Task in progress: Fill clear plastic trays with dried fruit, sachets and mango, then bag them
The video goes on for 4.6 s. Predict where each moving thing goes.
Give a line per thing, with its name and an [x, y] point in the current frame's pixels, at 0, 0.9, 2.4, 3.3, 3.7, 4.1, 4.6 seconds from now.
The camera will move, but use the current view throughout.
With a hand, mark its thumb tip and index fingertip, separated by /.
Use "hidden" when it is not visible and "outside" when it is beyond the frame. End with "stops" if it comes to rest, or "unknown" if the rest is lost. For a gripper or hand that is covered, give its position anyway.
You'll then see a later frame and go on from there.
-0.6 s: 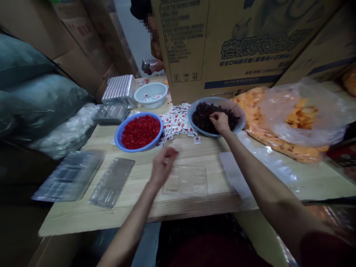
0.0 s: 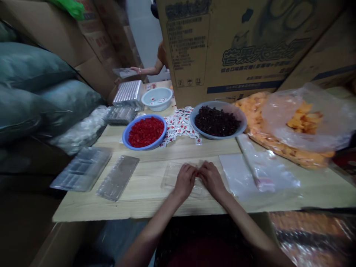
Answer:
red dried fruit piece: hidden hidden hidden hidden [152, 134] [206, 187] [202, 181]
left hand: [196, 173]/[199, 175] [156, 134]/[156, 135] [201, 177]/[203, 178] [155, 139]/[154, 137] [156, 136]/[156, 133] [207, 189]/[209, 188] [191, 155]/[193, 154]
right hand: [201, 172]/[199, 175] [205, 193]/[197, 190] [204, 178]/[204, 180] [216, 170]/[215, 171] [216, 179]/[215, 180] [215, 186]/[212, 187] [219, 171]/[214, 168]

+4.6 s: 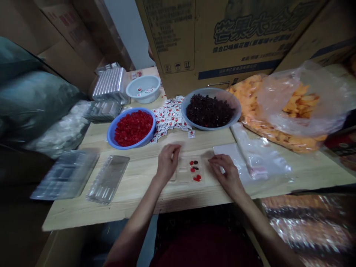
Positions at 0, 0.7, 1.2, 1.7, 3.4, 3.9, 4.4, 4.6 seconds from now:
small white and red sachet: hidden hidden [174, 157] [183, 161] stops
left hand: [182, 152]/[185, 150] [186, 125]/[183, 126] [173, 160]/[169, 158] [183, 164]/[183, 163] unknown
right hand: [212, 166]/[208, 163] [193, 141]/[190, 142] [186, 177]/[183, 180] [186, 181]/[182, 180] [284, 112]/[289, 109] [309, 101]/[318, 102] [311, 94]/[313, 98] [313, 94]/[327, 97]

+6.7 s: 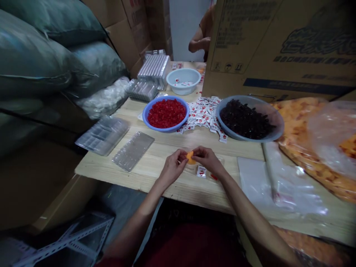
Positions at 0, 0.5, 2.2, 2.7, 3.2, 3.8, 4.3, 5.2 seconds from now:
clear plastic tray lid: hidden hidden [135, 148] [135, 148] [137, 146] [136, 146] [191, 164] [206, 170]
orange mango piece: [189, 156] [189, 155] [191, 167] [191, 167] [191, 167] [191, 167] [191, 167] [194, 161]
orange mango piece: [192, 159] [190, 163] [191, 175] [191, 175] [191, 175] [191, 175] [191, 175] [192, 169]
left hand: [187, 160]/[188, 156] [187, 164]/[189, 162] [144, 153]/[143, 156] [145, 151]/[142, 156] [149, 147]/[145, 152] [146, 149]/[146, 150] [181, 188]/[183, 189] [190, 163]/[188, 161]
right hand: [191, 158]/[191, 155] [192, 162]/[188, 164] [206, 181]/[203, 163] [203, 195]/[202, 175] [207, 194]/[204, 176] [207, 196]/[203, 182] [211, 182]/[208, 168] [221, 174]/[228, 162]

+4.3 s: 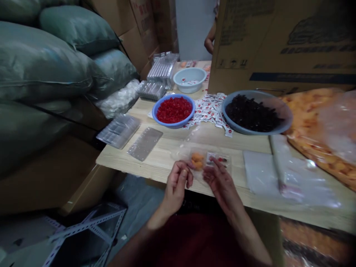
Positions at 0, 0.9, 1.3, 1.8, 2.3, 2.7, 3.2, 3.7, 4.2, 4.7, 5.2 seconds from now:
clear plastic compartment tray: [209, 162] [211, 161] [212, 174] [210, 175] [199, 169] [200, 169] [217, 164] [229, 167] [240, 178] [250, 181] [245, 179]
clear plastic tray lid: [196, 151] [211, 161] [212, 174] [211, 175] [199, 169] [201, 169] [218, 164] [230, 167] [242, 178] [252, 181] [248, 179]
clear plastic packaging bag: hidden hidden hidden hidden [259, 166] [258, 166] [261, 170] [263, 171] [259, 174] [261, 177] [262, 175]
small white and red sachet: [211, 158] [212, 155] [213, 166] [210, 168] [198, 162] [199, 162] [216, 157] [227, 160] [240, 172] [251, 174] [246, 171]
small white and red sachet: [210, 169] [210, 167] [211, 182] [212, 184] [202, 175] [204, 175] [221, 170] [233, 175] [244, 187] [254, 192] [251, 189]
orange mango piece: [197, 157] [200, 153] [198, 165] [195, 170] [184, 167] [186, 166] [202, 162] [213, 165] [223, 175] [232, 175] [228, 174]
orange mango piece: [197, 165] [198, 161] [197, 175] [196, 183] [187, 178] [189, 178] [205, 173] [217, 176] [227, 188] [235, 188] [232, 187]
red dried fruit piece: [220, 159] [222, 157] [225, 169] [221, 167] [207, 158] [209, 158] [226, 154] [237, 157] hidden hidden hidden
dark dried fruit piece: [225, 160] [226, 158] [230, 170] [226, 166] [211, 155] [213, 155] [231, 151] [242, 155] hidden hidden hidden
red dried fruit piece: hidden [222, 164] [224, 177] [223, 174] [210, 164] [211, 165] [228, 160] [240, 163] hidden hidden hidden
dark dried fruit piece: hidden hidden hidden [227, 175] [213, 164] [215, 163] [231, 159] [243, 162] hidden hidden hidden
red dried fruit piece: hidden [223, 171] [228, 187] [229, 184] [216, 171] [218, 171] [236, 167] [247, 171] [258, 185] hidden hidden
left hand: [187, 170]/[189, 172] [196, 155]/[194, 153] [196, 167]/[194, 159] [203, 177]/[200, 167] [192, 171]/[190, 163] [193, 172]/[192, 164] [211, 166]/[208, 160] [222, 168]/[216, 161] [234, 181]/[228, 172] [246, 181]/[240, 173] [240, 177]/[232, 169]
right hand: [215, 167]/[212, 158] [226, 165]/[233, 155] [230, 174]/[235, 161] [240, 177]/[240, 166] [255, 172]/[253, 174] [255, 173]/[252, 175] [260, 170]/[262, 175] [258, 170]/[259, 173] [259, 169]/[258, 170] [262, 170]/[260, 168] [262, 179]/[261, 175]

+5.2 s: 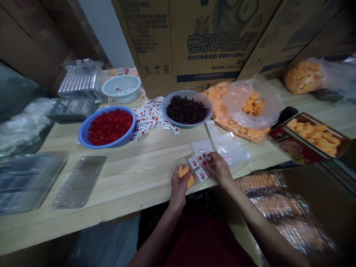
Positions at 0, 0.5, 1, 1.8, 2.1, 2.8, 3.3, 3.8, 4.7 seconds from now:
clear plastic compartment tray: [196, 169] [199, 165] [204, 164] [208, 163] [211, 163] [213, 163] [210, 166] [214, 178] [304, 225]
clear plastic tray lid: [196, 169] [199, 165] [204, 164] [208, 163] [211, 163] [213, 163] [210, 166] [214, 178] [304, 225]
clear plastic packaging bag: [207, 159] [209, 157] [215, 156] [219, 159] [220, 159] [217, 162] [211, 165] [215, 177] [307, 226]
small white and red sachet: [194, 162] [197, 160] [202, 159] [207, 158] [208, 157] [210, 157] [207, 161] [209, 170] hidden
small white and red sachet: [202, 175] [204, 172] hidden hidden [215, 168] [218, 167] [215, 171] hidden hidden
orange mango piece: [183, 171] [186, 169] [190, 168] [194, 170] [197, 165] [200, 165] [197, 172] hidden hidden
orange mango piece: [190, 181] [194, 179] [198, 177] [203, 179] [205, 174] [207, 172] [204, 178] hidden hidden
left hand: [190, 170]/[186, 165] [194, 169]/[189, 165] [200, 168]/[194, 162] [203, 170]/[198, 167] [207, 165]/[203, 166] [203, 176]/[200, 178] [188, 178]/[188, 170] [199, 211]/[207, 185] [288, 216]/[291, 207]
right hand: [208, 162]/[206, 159] [208, 172]/[208, 176] [207, 166]/[207, 165] [211, 177]/[209, 178] [210, 179]/[211, 181] [204, 184]/[204, 189] [200, 202]/[199, 185] [217, 206]/[210, 194] [264, 256]/[262, 258]

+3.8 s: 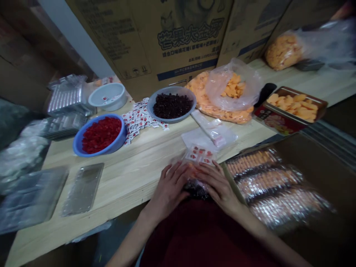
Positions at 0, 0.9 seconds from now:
clear plastic compartment tray: [198, 162] [281, 187]
clear plastic tray lid: [198, 162] [281, 187]
clear plastic packaging bag: [199, 161] [282, 187]
left hand: [189, 193]/[192, 169] [265, 182]/[269, 174]
right hand: [204, 186]/[195, 176] [265, 226]/[263, 228]

